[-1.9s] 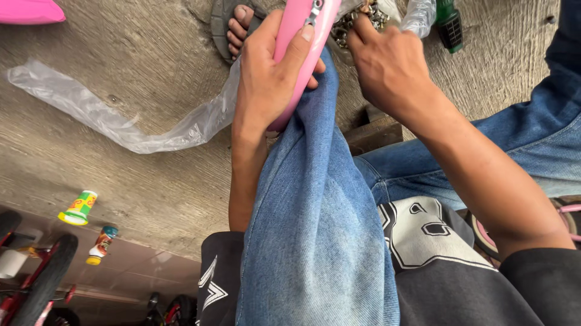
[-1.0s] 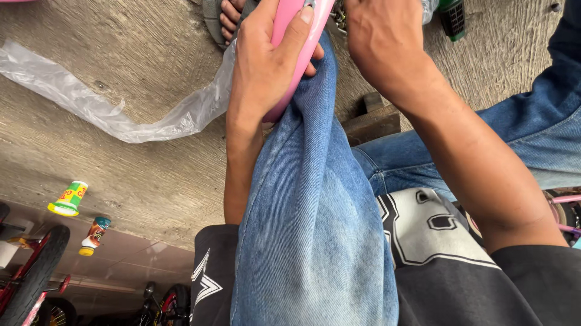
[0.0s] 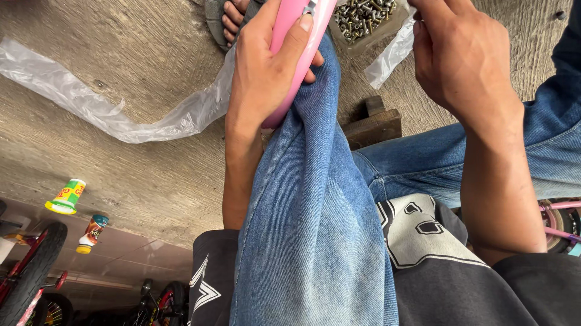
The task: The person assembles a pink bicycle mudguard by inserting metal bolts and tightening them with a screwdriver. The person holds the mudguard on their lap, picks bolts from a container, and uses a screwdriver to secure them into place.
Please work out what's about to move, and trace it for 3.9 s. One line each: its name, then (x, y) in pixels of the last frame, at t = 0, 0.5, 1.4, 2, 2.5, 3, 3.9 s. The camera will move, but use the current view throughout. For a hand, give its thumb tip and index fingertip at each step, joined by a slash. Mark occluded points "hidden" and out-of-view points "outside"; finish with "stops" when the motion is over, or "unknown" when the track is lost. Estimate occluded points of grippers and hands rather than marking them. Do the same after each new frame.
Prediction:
left hand: (306, 17)/(313, 7) (307, 18)/(312, 3) (309, 20)/(316, 11) (312, 21)/(317, 20) (319, 22)/(324, 17) (311, 23)/(316, 14) (312, 25)/(316, 3)
right hand: (425, 26)/(415, 7) (387, 60)/(397, 12) (382, 69)/(375, 32) (363, 45)/(360, 4) (367, 51)/(351, 20) (404, 60)/(404, 18) (387, 59)/(390, 1)

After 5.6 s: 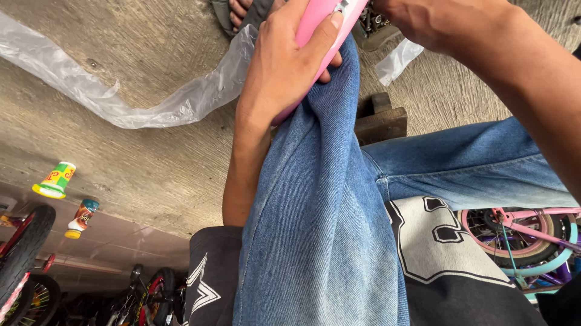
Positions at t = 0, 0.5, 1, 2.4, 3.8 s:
pink bicycle mudguard with metal bracket: (322, 34) (321, 35) (321, 39) (320, 50) (315, 33)
left hand: (335, 16)/outside (334, 16)/outside (335, 21)/outside (328, 27)/(341, 18) (330, 18)/outside

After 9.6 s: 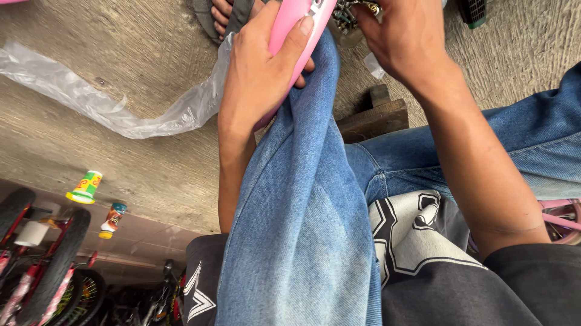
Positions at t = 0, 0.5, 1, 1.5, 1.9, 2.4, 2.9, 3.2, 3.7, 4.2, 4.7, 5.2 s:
pink bicycle mudguard with metal bracket: (296, 36) (293, 36) (291, 35) (294, 33) (293, 33) (282, 53) (258, 68) outside (188, 32) (240, 47) (249, 48) (247, 52)
left hand: (307, 19)/(307, 4) (305, 20)/(307, 14) (301, 13)/(306, 6) (303, 13)/(304, 1) (303, 17)/(302, 2) (256, 68)/(281, 52) (168, 97)/(253, 56) outside (101, 8)/(221, 7) (179, 23)/outside (188, 31)/outside (182, 43)/(266, 24)

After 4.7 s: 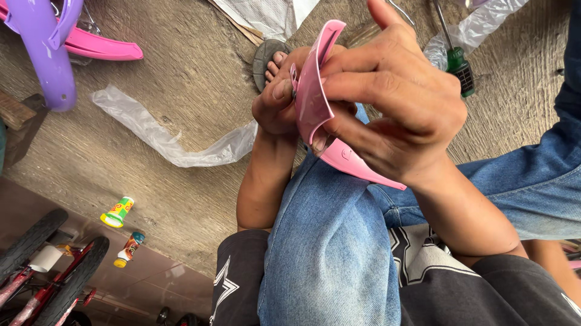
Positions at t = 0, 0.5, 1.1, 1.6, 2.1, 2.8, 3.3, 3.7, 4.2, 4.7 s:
pink bicycle mudguard with metal bracket: (316, 101) (317, 103) (324, 103) (324, 103) (322, 103) (325, 103) (364, 112) (367, 145) (387, 131) (379, 96)
left hand: (279, 91)/(347, 68) (281, 96)/(323, 90) (284, 96)/(331, 96) (285, 98)/(336, 100) (289, 98)/(343, 79) (289, 97)/(338, 77) (314, 139)/(340, 114) (316, 169)/(328, 145) (350, 166)/(333, 141) (360, 124)/(352, 109)
right hand: (317, 105)/(328, 87) (313, 116)/(330, 85) (340, 121)/(342, 86) (340, 124)/(343, 89) (344, 128)/(340, 89) (339, 118)/(344, 76) (336, 146)/(346, 113) (341, 176)/(348, 135) (392, 165)/(358, 120) (410, 93)/(397, 69)

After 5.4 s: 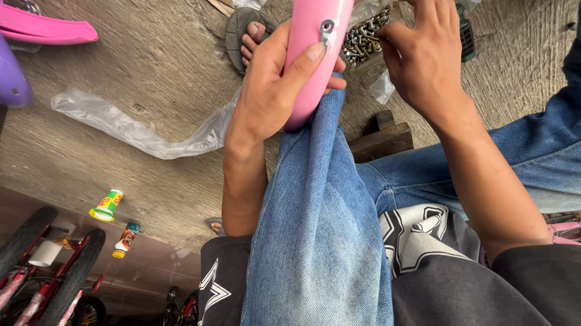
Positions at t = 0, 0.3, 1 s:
left hand: (316, 48)/(329, 30) (312, 35)/(340, 38) (308, 19)/(326, 27)
right hand: (390, 48)/(388, 39) (391, 38)/(388, 31) (404, 46)/(405, 37)

